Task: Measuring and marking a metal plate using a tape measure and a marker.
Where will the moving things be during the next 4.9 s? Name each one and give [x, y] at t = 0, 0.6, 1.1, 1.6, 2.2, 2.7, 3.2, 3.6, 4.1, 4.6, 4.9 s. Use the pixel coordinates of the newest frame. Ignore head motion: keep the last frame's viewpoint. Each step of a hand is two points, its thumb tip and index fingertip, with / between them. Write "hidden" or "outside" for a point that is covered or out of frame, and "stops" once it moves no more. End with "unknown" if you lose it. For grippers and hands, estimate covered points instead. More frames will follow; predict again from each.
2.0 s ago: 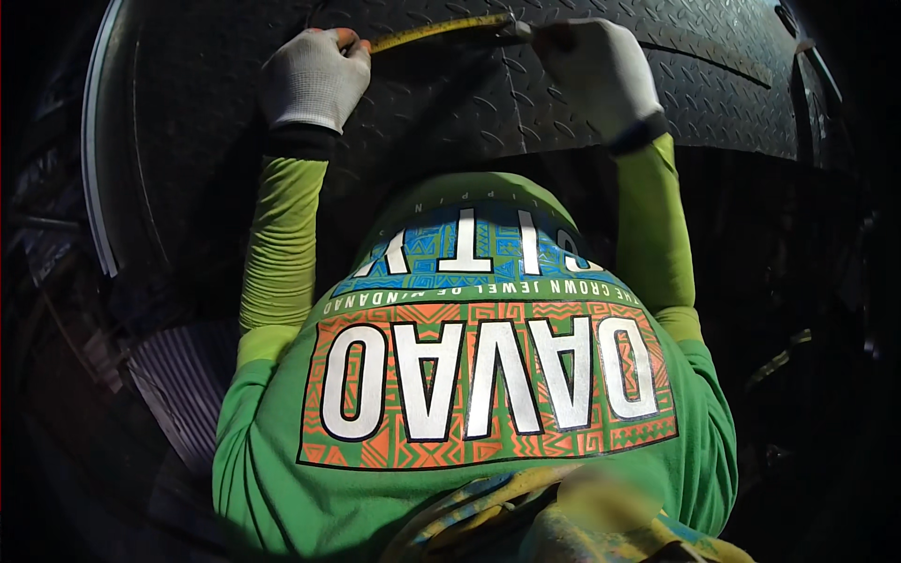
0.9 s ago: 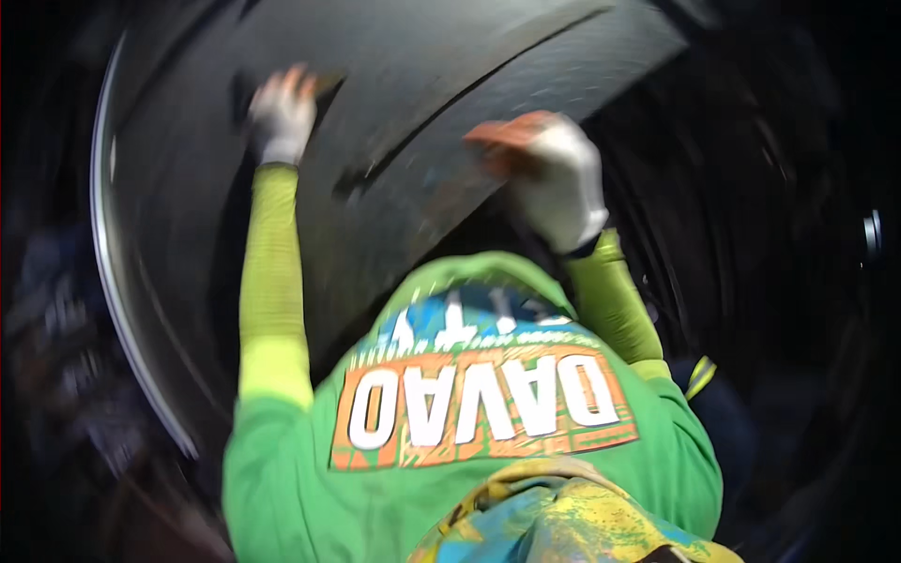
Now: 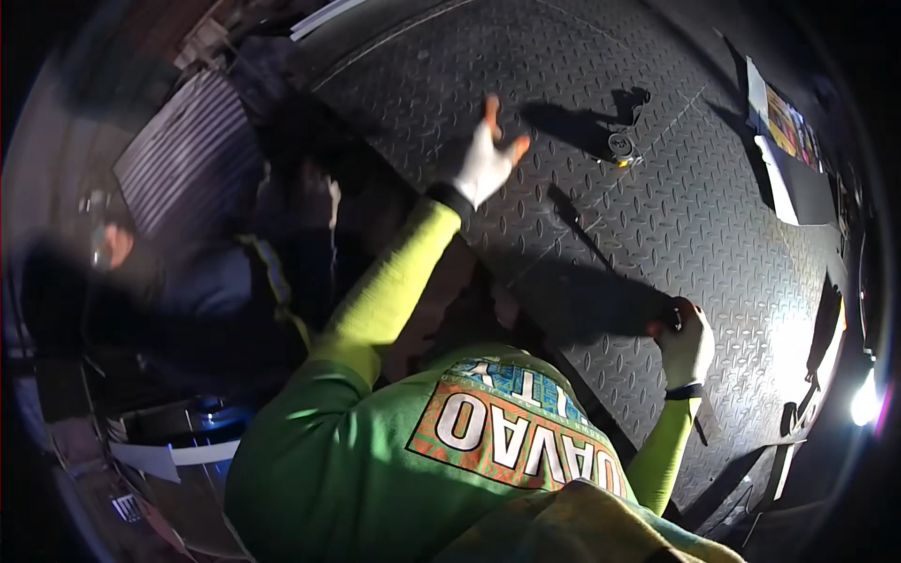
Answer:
dark metal square ruler: [643, 305] [672, 278] [664, 292] [667, 290] [671, 296] [671, 298] [671, 297] [677, 300] [687, 300] [673, 303] [670, 299]
left hand: [513, 146]/[496, 102] [528, 193]/[518, 167] [538, 207]/[533, 180] [542, 217]/[541, 187] stops
right hand: [659, 328]/[673, 301] [673, 323]/[675, 306] [688, 319]/[694, 311] [697, 316]/[703, 310] [698, 320]/[704, 313] [699, 321]/[704, 314] [699, 321]/[705, 314] [704, 321]/[708, 314] [710, 320]/[715, 312] [702, 322]/[708, 316] [703, 321]/[708, 316]

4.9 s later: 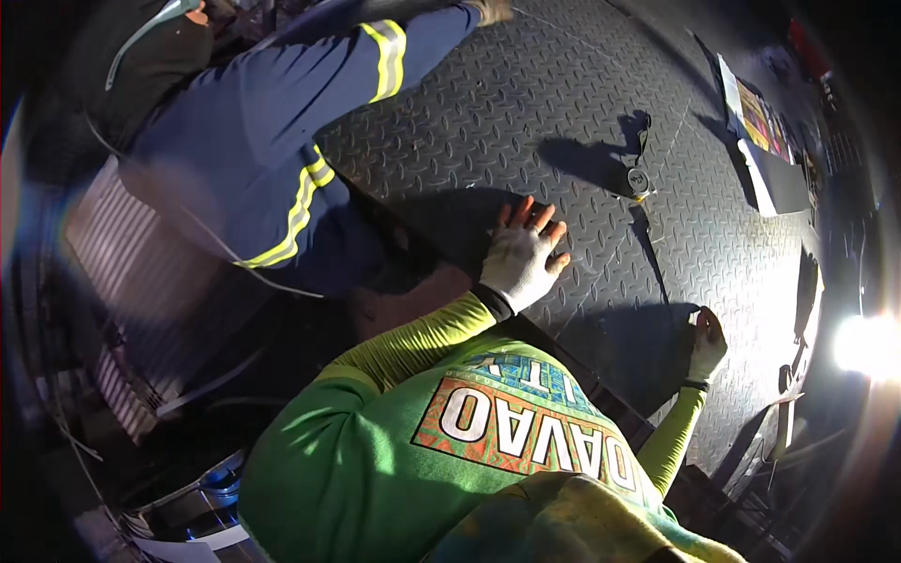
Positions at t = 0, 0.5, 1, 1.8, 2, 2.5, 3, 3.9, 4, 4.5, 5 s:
dark metal square ruler: [664, 296] [664, 294] [666, 296] [665, 295] [665, 295] [664, 295] [663, 294] [664, 294] [663, 294] [662, 290] [675, 355]

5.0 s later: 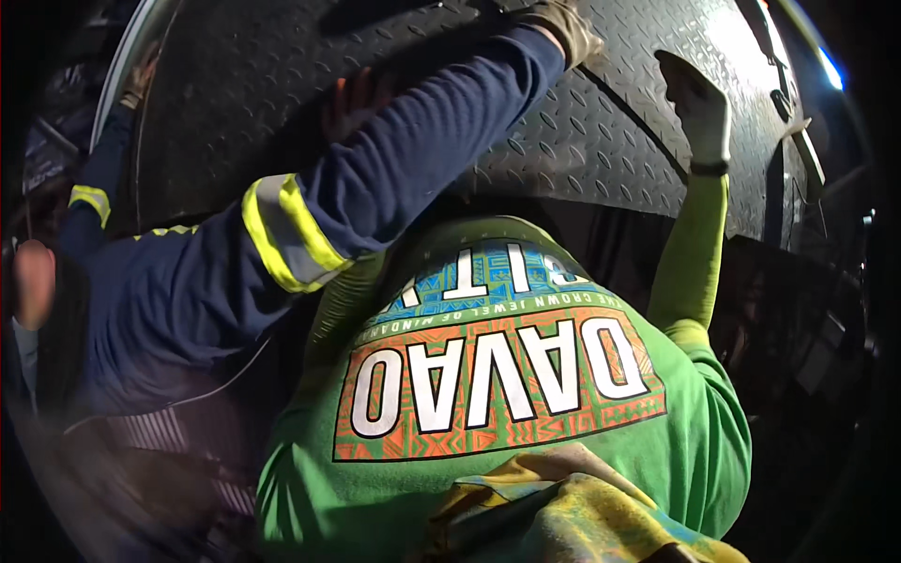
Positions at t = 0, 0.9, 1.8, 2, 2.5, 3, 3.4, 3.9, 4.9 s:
dark metal square ruler: [641, 124] [664, 34] hidden hidden hidden outside outside outside outside
white chalk marker stick: hidden hidden hidden hidden [432, 69] [452, 63] stops
left hand: [578, 48]/[576, 42] [418, 83]/[405, 82] [355, 184]/[336, 169] [342, 176]/[320, 160] [361, 75]/[352, 59] [247, 107]/[248, 86] [279, 101]/[265, 85] [268, 80]/[255, 73] [279, 102]/[256, 89]
right hand: [660, 71]/[658, 60] [707, 83]/[699, 64] outside outside [435, 55]/[411, 30] outside outside outside outside

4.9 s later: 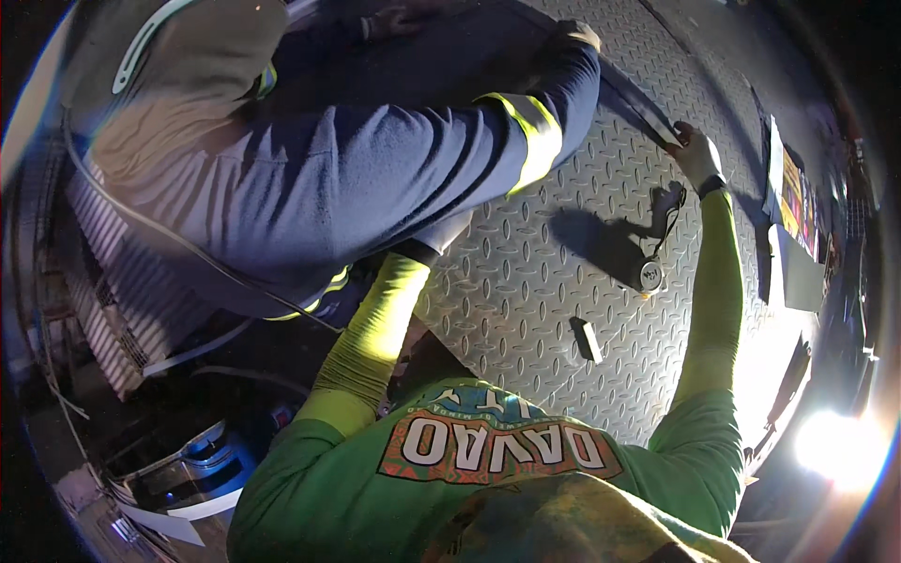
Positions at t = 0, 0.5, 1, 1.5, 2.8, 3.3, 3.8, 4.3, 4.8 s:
left hand: [461, 193]/[459, 161] [475, 196]/[468, 168] [477, 192]/[467, 162] [477, 191]/[468, 162] [632, 185]/[637, 167] [631, 175]/[629, 162] [629, 178]/[626, 167] stops
right hand: [669, 142]/[673, 125] [668, 140]/[673, 128] [674, 148]/[679, 135] [676, 146]/[681, 132] [590, 235]/[594, 221] [585, 236]/[593, 226] unknown

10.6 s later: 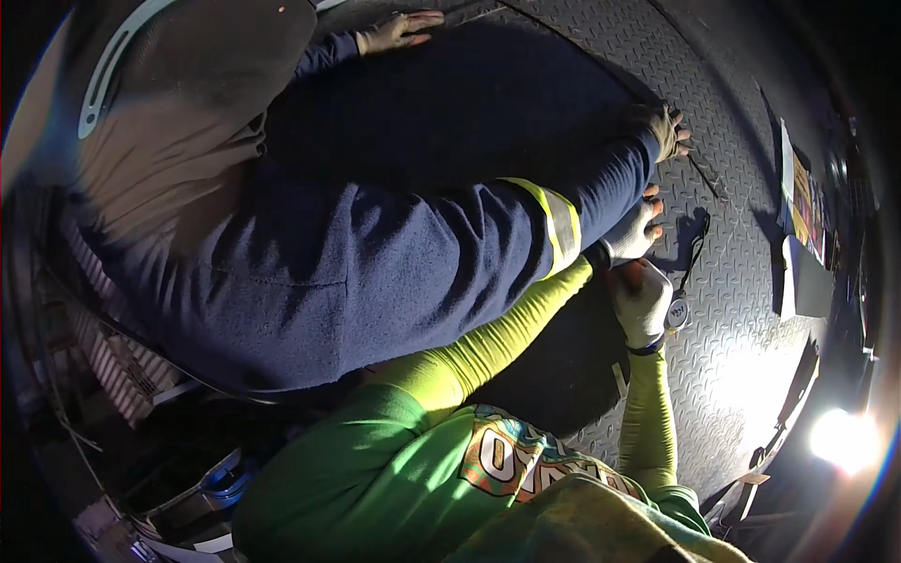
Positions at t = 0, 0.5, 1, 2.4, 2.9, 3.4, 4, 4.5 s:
white chalk marker stick: [619, 380] [619, 380] [619, 380] [619, 380] [619, 380] [624, 362] [625, 299] hidden
left hand: [657, 231]/[658, 210] [656, 232]/[658, 210] [657, 231]/[658, 210] [648, 229]/[652, 210] [655, 211]/[662, 201] [551, 332]/[563, 315] [551, 346]/[558, 326] outside/[625, 551]
right hand: [612, 279]/[621, 279] [612, 280]/[621, 280] [612, 279]/[623, 282] [608, 281]/[615, 273] [665, 374]/[671, 358] [623, 371]/[626, 349] [620, 304]/[623, 278] [622, 223]/[631, 198]

